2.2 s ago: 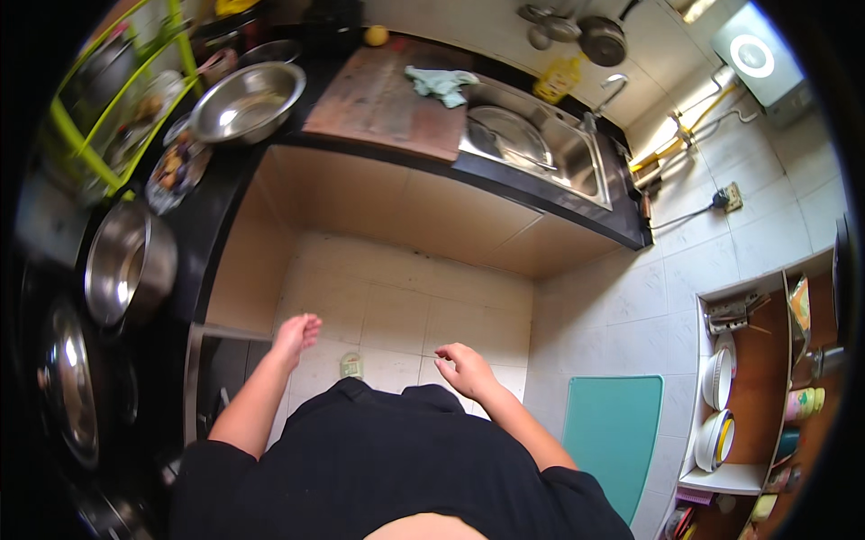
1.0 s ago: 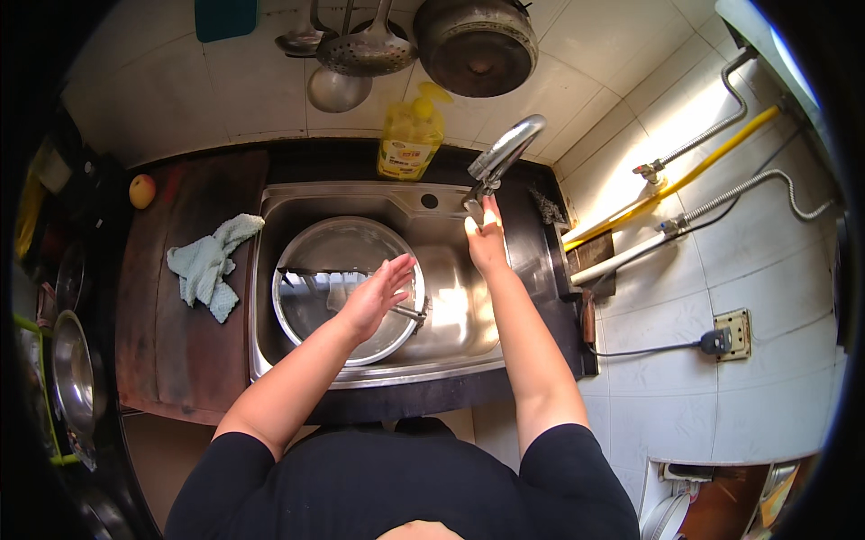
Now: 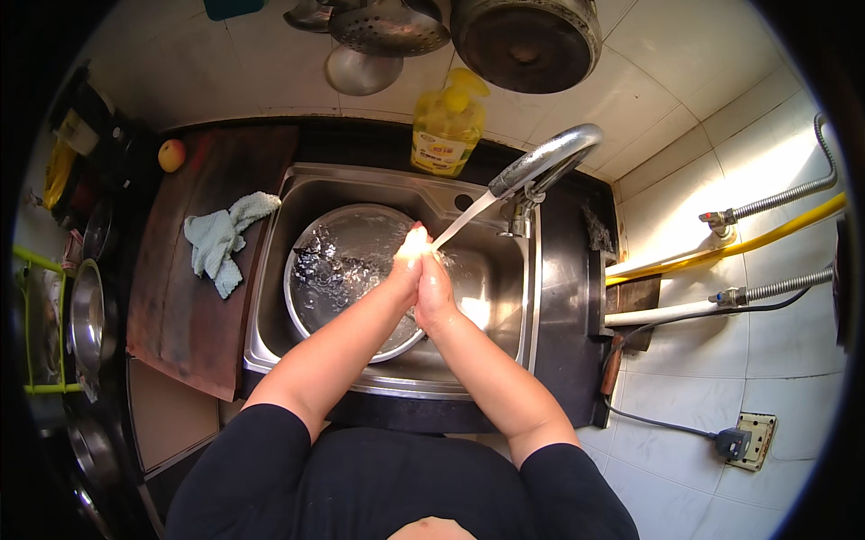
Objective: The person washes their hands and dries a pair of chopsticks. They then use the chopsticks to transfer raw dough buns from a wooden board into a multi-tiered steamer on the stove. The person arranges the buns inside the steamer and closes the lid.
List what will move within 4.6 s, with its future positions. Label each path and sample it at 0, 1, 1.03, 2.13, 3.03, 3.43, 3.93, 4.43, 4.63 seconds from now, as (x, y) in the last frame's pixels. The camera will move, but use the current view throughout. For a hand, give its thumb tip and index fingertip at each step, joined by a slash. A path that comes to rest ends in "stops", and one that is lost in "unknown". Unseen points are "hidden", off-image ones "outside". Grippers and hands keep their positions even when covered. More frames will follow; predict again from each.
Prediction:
light blue dish cloth: (222, 239) (222, 239) (222, 239) (394, 310) (350, 327) (186, 316) stops
pair of black chopsticks: (325, 263) (325, 263) (325, 263) (325, 263) (325, 263) (325, 263) (342, 264) (344, 267) (339, 260)
metal spatula: (393, 308) (393, 308) (393, 308) (393, 308) (393, 308) (377, 296) (395, 308) (430, 311) (445, 301)
left hand: (422, 231)/(434, 240) (419, 233)/(427, 229) (418, 235)/(425, 231) (412, 335)/(391, 311) (316, 319)/(339, 319) (188, 303)/(161, 297) (324, 259)/(328, 254) (311, 276)/(308, 273) (307, 293)/(303, 289)
right hand: (430, 246)/(416, 236) (427, 238)/(420, 233) (424, 239)/(419, 234) (407, 291)/(379, 299) (338, 349)/(346, 331) (400, 324)/(400, 319) (422, 336)/(434, 329) (477, 357)/(484, 347) (487, 358)/(491, 344)

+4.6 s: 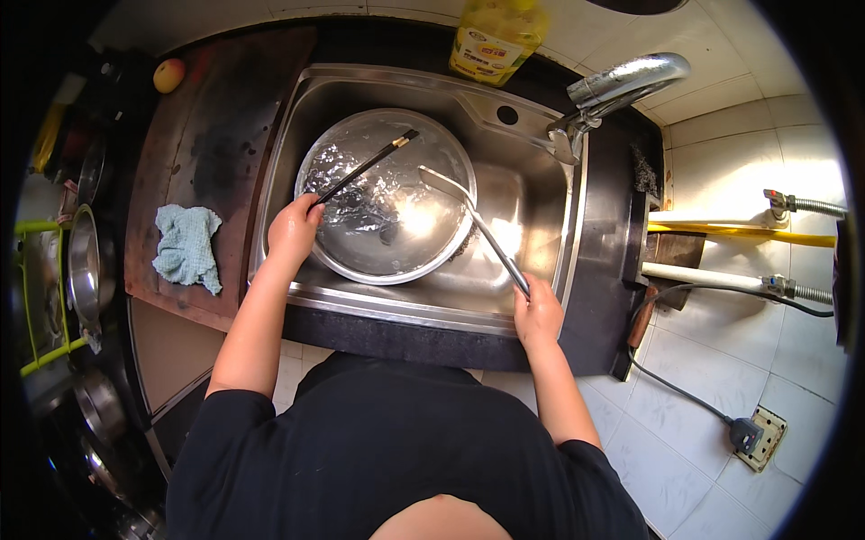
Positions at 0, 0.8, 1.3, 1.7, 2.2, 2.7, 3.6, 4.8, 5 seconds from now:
light blue dish cloth: (186, 246) (186, 246) (186, 246) (186, 246) (202, 225) (216, 228) (198, 245) (193, 273) (205, 255)
pair of black chopsticks: (361, 169) (311, 206) (221, 215) (224, 244) (258, 204) (213, 264) (177, 246) (189, 297) (194, 243)
metal spatula: (478, 221) (424, 199) (258, 157) (218, 161) stops
left hand: (322, 207)/(317, 202) (294, 267)/(298, 264) (219, 267)/(226, 262) (207, 273)/(214, 271) (201, 219)/(198, 211) (174, 206)/(183, 210) (173, 252)/(203, 242) (205, 278)/(218, 263) (199, 287)/(208, 272)
right hand: (519, 291)/(526, 275) (461, 255)/(463, 259) (285, 201)/(295, 215) (253, 218)/(234, 204) (264, 229)/(263, 233) (225, 284)/(246, 292) (186, 260)/(185, 272) (157, 243)/(161, 239) (182, 156)/(183, 165)

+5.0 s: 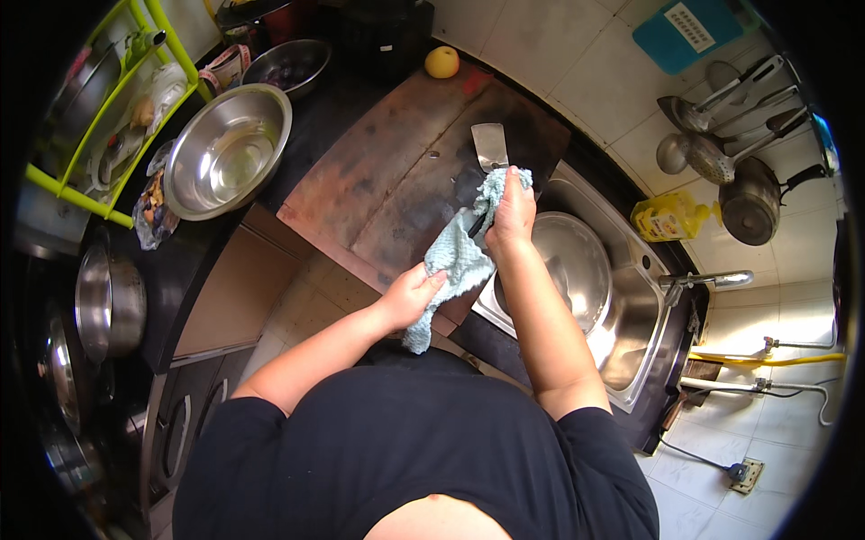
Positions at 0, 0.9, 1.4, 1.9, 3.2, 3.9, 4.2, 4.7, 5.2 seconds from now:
light blue dish cloth: (459, 251) (428, 226) (431, 222) (442, 241) (404, 244) (336, 470) (301, 493) outside outside
pair of black chopsticks: (466, 236) (419, 175) (427, 182) (466, 254) (480, 257) (319, 436) (275, 469) outside outside
metal spatula: (497, 165) (526, 177) (534, 212) (464, 208) (469, 217) (469, 217) (469, 217) hidden hidden
left hand: (441, 275)/(450, 267) (429, 225)/(428, 220) (427, 219)/(428, 216) (449, 294)/(447, 278) (383, 242)/(390, 232) (313, 477)/(296, 460) (280, 492)/(270, 479) outside outside
right hand: (516, 167)/(502, 170) (540, 234)/(541, 235) (523, 280)/(518, 289) (478, 239)/(452, 237) (480, 265)/(493, 262) (344, 460)/(324, 442) (288, 483)/(289, 474) outside outside

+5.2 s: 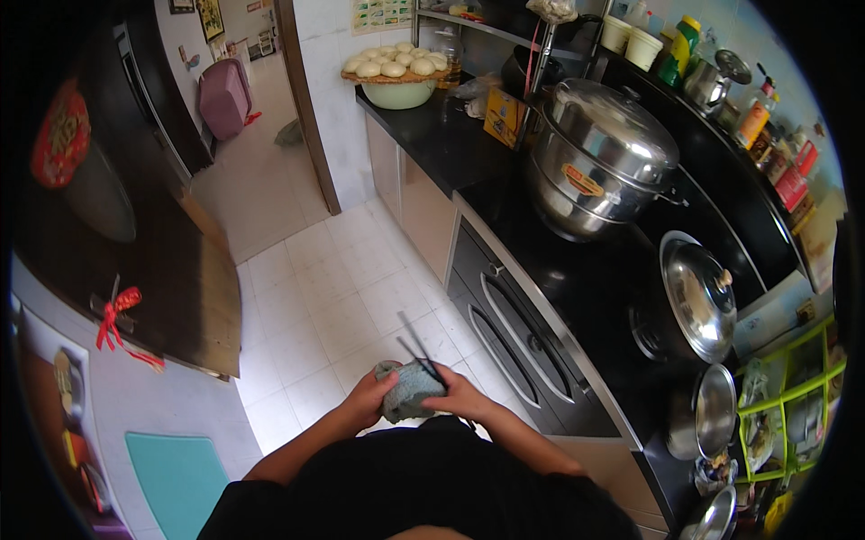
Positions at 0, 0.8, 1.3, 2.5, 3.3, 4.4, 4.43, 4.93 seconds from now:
light blue dish cloth: (411, 389) (463, 170) (472, 177) stops
pair of black chopsticks: (428, 362) (478, 165) (464, 123) (421, 60) (431, 65) (421, 38) (422, 38) (381, 56)
round white bun: hidden (371, 70) (371, 70) (401, 44) (390, 43) stops
round white bun: hidden (396, 69) (396, 69) (408, 40) stops
dimpled white bun: hidden hidden (383, 62) (383, 62) (387, 53) (387, 41) stops
round white bun: hidden (425, 69) (425, 69) (425, 69) (425, 70) (416, 39) stops
left hand: (393, 370)/(402, 364) (322, 214)/(330, 218) (352, 116)/(355, 111) (405, 41)/(399, 35) (384, 59)/(393, 52) (390, 42)/(386, 39) (389, 41)/(385, 39) (380, 43)/(380, 40)
right hand: (421, 404)/(418, 363) (461, 156)/(473, 159) (451, 128)/(461, 125) (405, 42)/(427, 43) (422, 76)/(439, 67) (413, 46)/(421, 52) (414, 46)/(421, 53) (379, 58)/(388, 54)

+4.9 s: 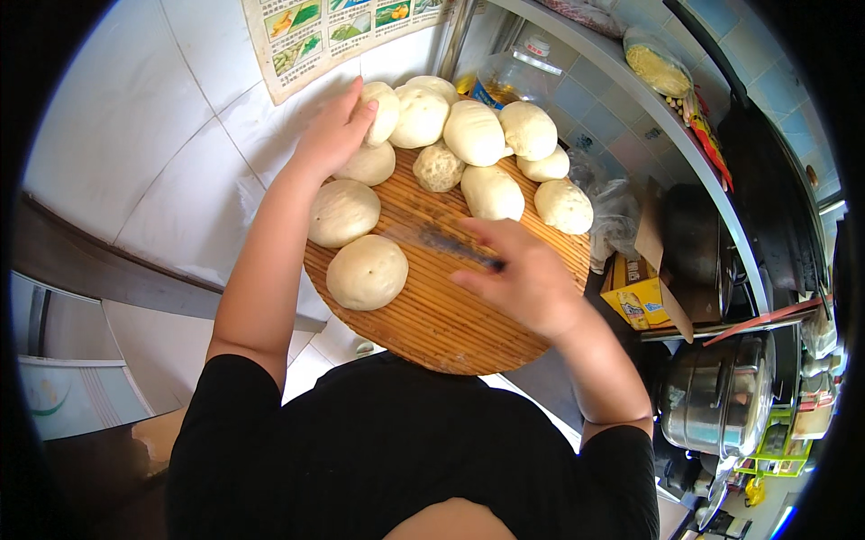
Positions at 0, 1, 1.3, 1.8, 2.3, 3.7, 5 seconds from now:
light blue dish cloth: (599, 402) (599, 402) (599, 402) (599, 402) (599, 402) hidden (579, 265)
pair of black chopsticks: (453, 246) (445, 77) (586, 132) (596, 248) (608, 257) (593, 323) (596, 279)
round bamboo tray: (445, 250) (445, 250) (449, 235) (450, 237) (451, 239) (448, 268) (479, 233)
flattish white bun: hidden (460, 87) (486, 114) stops
left hand: (371, 105)/(355, 80) (354, 146)/(349, 108) (331, 159)/(326, 151) (330, 143)/(343, 154) (327, 146)/(339, 154) (361, 165)/(367, 174) (365, 192)/(377, 197)
right hand: (463, 274)/(472, 224) (452, 88)/(483, 75) (580, 171)/(595, 169) (577, 268)/(592, 279) (575, 266)/(593, 274) (560, 324)/(564, 328) (591, 292)/(608, 283)

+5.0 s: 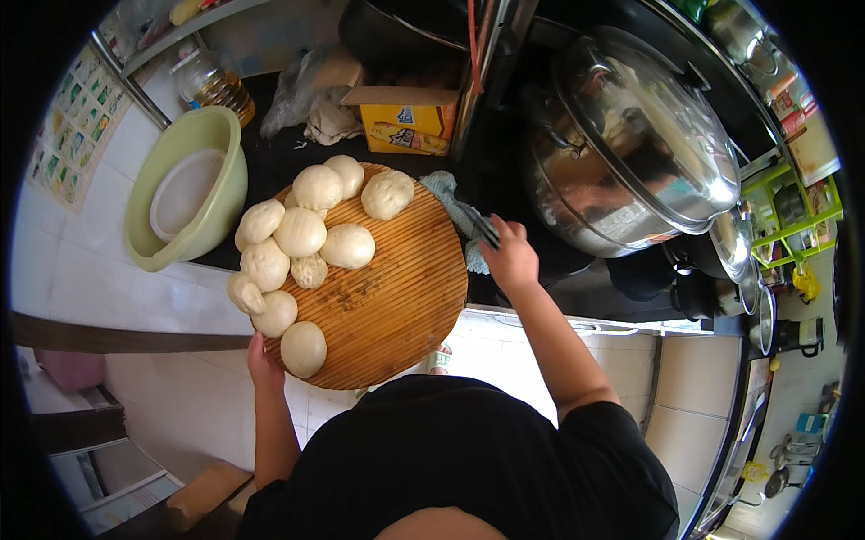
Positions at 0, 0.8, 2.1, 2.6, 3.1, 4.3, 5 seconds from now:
light blue dish cloth: (462, 220) (500, 248) (510, 257) stops
pair of black chopsticks: (484, 227) (523, 225) (517, 321) (514, 320) (554, 251) (528, 273) (625, 325)
round bamboo tray: (358, 274) (347, 263) stops
domed steel steamer lid: (651, 128) (651, 128) (651, 128) (651, 128) (651, 128) (741, 172) hidden
left hand: (256, 334)/(267, 323) (271, 337)/(291, 319) (397, 371)/(403, 373) (527, 333)/(538, 337) (555, 259)/(569, 258) (550, 289)/(561, 284) (637, 334)/(644, 325)
right hand: (488, 243)/(499, 219) (517, 258)/(529, 243) (531, 374)/(532, 376) (560, 369)/(553, 362) (721, 201)/(723, 190) (779, 140)/(775, 140) (755, 204)/(754, 199)

